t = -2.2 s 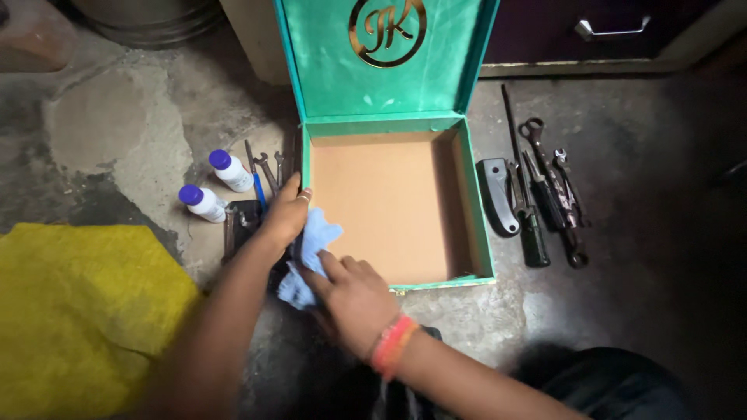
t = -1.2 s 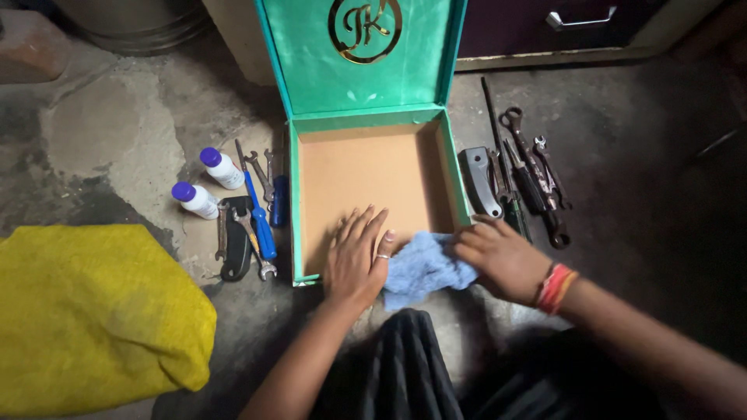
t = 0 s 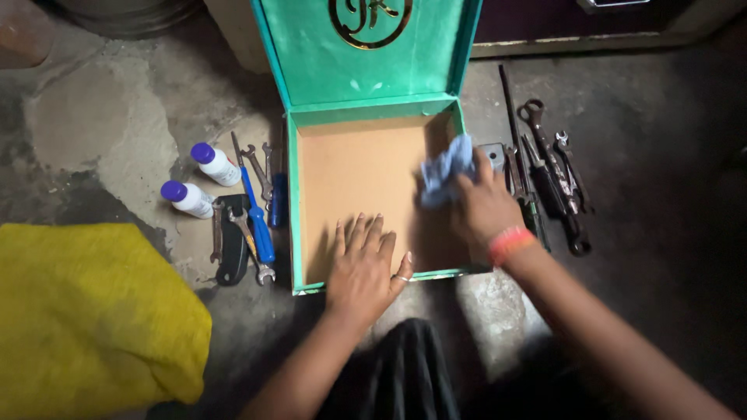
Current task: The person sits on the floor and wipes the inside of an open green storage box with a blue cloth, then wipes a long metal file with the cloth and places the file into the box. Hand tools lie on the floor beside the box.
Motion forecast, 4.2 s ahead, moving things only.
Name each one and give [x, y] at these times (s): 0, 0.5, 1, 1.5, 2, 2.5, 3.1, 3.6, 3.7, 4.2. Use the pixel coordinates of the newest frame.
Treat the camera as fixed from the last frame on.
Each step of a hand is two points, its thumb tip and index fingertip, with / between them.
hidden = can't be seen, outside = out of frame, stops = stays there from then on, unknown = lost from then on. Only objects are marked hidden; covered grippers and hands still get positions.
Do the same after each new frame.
blue cloth: [447, 170] [412, 148] [370, 158] [357, 237] [330, 246] [393, 251] [326, 205] [403, 190] [396, 219] [529, 213]
left hand: [407, 256]/[388, 232] [336, 197]/[319, 158] [301, 222]/[286, 172] [301, 211]/[285, 166] [298, 213]/[285, 168] [300, 214]/[286, 168] [299, 221]/[285, 169] [301, 216]/[287, 172] [302, 214]/[287, 172] [361, 221]/[351, 174]
right hand: [457, 207]/[454, 181] [438, 162]/[445, 150] [338, 187]/[345, 155] [356, 267]/[344, 264] [345, 276]/[345, 270] [419, 236]/[433, 229] [336, 196]/[322, 186] [430, 187]/[421, 173] [423, 214]/[416, 203] [563, 180]/[555, 182]

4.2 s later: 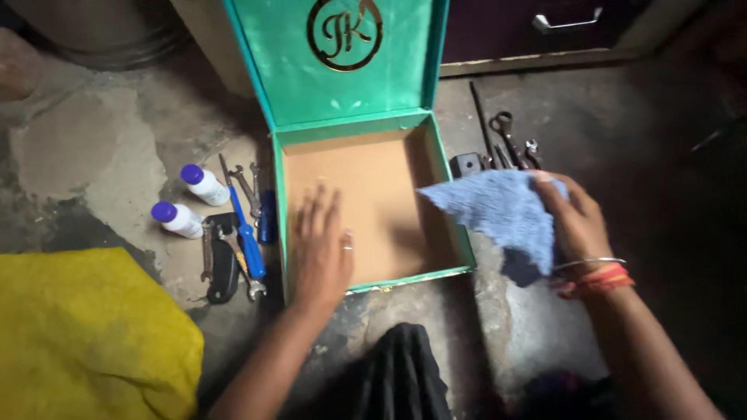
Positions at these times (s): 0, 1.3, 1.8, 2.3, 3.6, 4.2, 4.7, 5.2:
blue cloth: [504, 213] [598, 294] [598, 294] [598, 294] [509, 279] [507, 264] [517, 271] [586, 246]
long green-handled screwdriver (metal file): [486, 140] [503, 179] [505, 184] [535, 202] [500, 223] [527, 226] [550, 243] [540, 268]
left hand: [349, 233]/[337, 188] [444, 261]/[421, 238] [444, 262]/[420, 241] [443, 262]/[421, 240] [414, 244]/[420, 236] [455, 249]/[426, 258] [469, 279]/[449, 267] [473, 294]/[459, 282]
right hand: [537, 185]/[531, 187] [484, 253]/[508, 233] [487, 235]/[492, 239] [510, 232]/[487, 249] [490, 258]/[514, 229] [512, 232]/[492, 230] [514, 224]/[493, 227] [607, 205]/[590, 207]

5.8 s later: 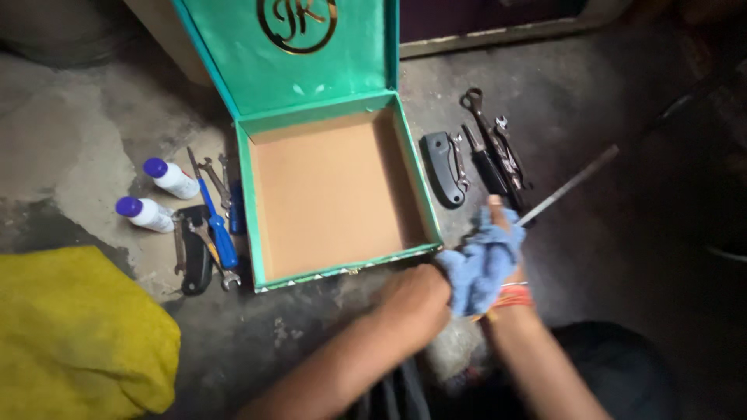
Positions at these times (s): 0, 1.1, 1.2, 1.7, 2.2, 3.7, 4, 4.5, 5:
blue cloth: [482, 260] [510, 229] [500, 236] [541, 183] [441, 248] [504, 193] [507, 186] [502, 189] [484, 204]
long green-handled screwdriver (metal file): [528, 217] [407, 226] [400, 228] [417, 211] [463, 235] [393, 224] [390, 223] [388, 228] [385, 238]
left hand: [449, 298]/[448, 288] [340, 247]/[325, 230] [332, 246]/[316, 230] [378, 237]/[354, 220] [408, 263]/[392, 241] [347, 252]/[329, 233] [345, 257]/[327, 235] [342, 262]/[325, 241] [337, 264]/[326, 245]
right hand: [476, 207]/[469, 212] [508, 197]/[512, 200] [504, 196]/[509, 203] [529, 204]/[568, 170] [464, 246]/[457, 223] [520, 194]/[502, 183] [529, 196]/[513, 186] [515, 198]/[505, 184] [507, 218]/[502, 189]

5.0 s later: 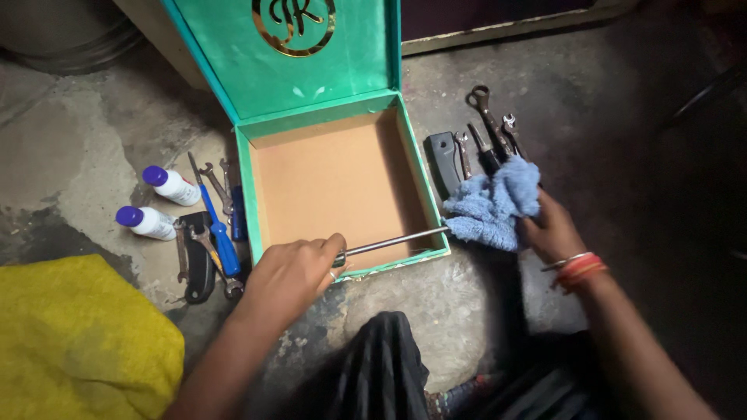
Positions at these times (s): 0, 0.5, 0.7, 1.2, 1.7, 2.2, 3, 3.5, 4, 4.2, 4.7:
blue cloth: [493, 205] [497, 200] [493, 207] [492, 200] [491, 196] [492, 193] [516, 185] [518, 189] [501, 220] [499, 222] [494, 208]
left hand: [342, 268]/[331, 250] [345, 284]/[330, 265] stops
right hand: [516, 218]/[510, 188] [518, 207]/[506, 199] [512, 213]/[501, 198] [512, 212]/[502, 196] [506, 197]/[489, 191] [507, 191]/[492, 187] [517, 196]/[504, 195] [572, 178]/[531, 176] [517, 221]/[513, 221] [519, 194]/[508, 201] [505, 205]/[491, 207]

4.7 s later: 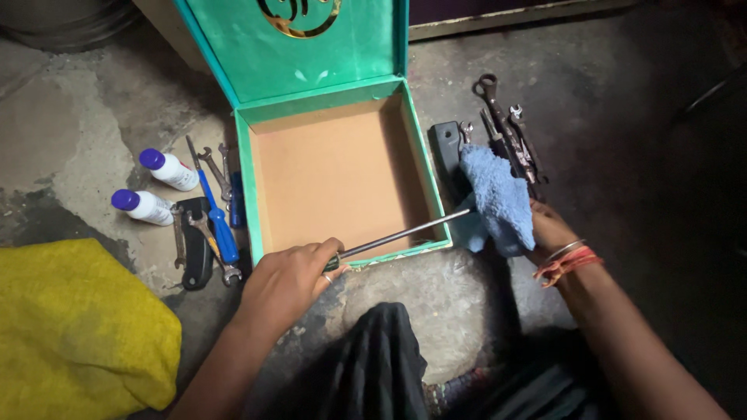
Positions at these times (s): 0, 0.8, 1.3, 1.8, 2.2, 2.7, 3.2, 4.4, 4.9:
blue cloth: [496, 201] [505, 199] [508, 196] [524, 198] [544, 180] [533, 193] [567, 169] [493, 219] [480, 209]
long green-handled screwdriver (metal file): [394, 236] [403, 233] [400, 234] [404, 235] [407, 233] [404, 233] [411, 232] [400, 234] [397, 231]
right hand: [507, 197]/[493, 199] [503, 183]/[484, 176] [507, 184]/[501, 172] [543, 203]/[547, 191] [553, 197]/[569, 171] [568, 211]/[560, 183] [602, 185]/[603, 169] [508, 194]/[496, 206] [498, 188]/[488, 185]

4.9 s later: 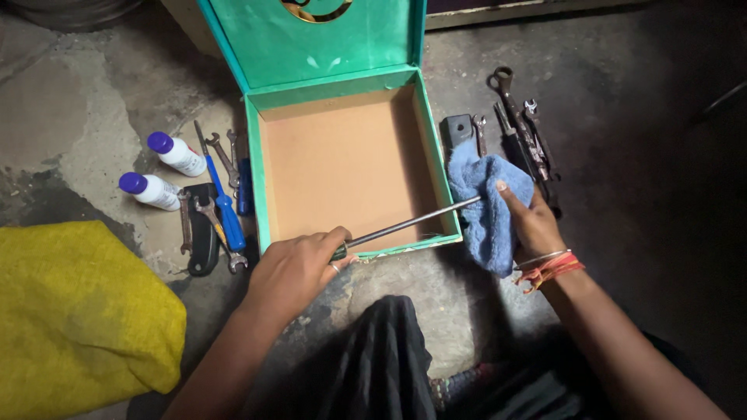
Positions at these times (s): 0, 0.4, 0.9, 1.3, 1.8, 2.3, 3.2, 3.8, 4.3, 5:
blue cloth: [488, 205] [495, 212] [489, 189] [545, 169] [467, 213] [546, 188] [532, 183] [489, 198] [550, 185] [498, 208]
long green-handled screwdriver (metal file): [404, 224] [405, 225] [402, 225] [414, 220] [404, 224] [414, 223] [424, 223] [414, 226] [421, 222] [406, 226]
right hand: [507, 184]/[497, 181] [522, 175]/[502, 181] [481, 194]/[516, 170] [550, 166]/[564, 153] [466, 172]/[479, 194] [582, 143]/[573, 158] [568, 136]/[552, 158] [480, 168]/[493, 185] [546, 151]/[552, 172] [491, 161]/[499, 186]

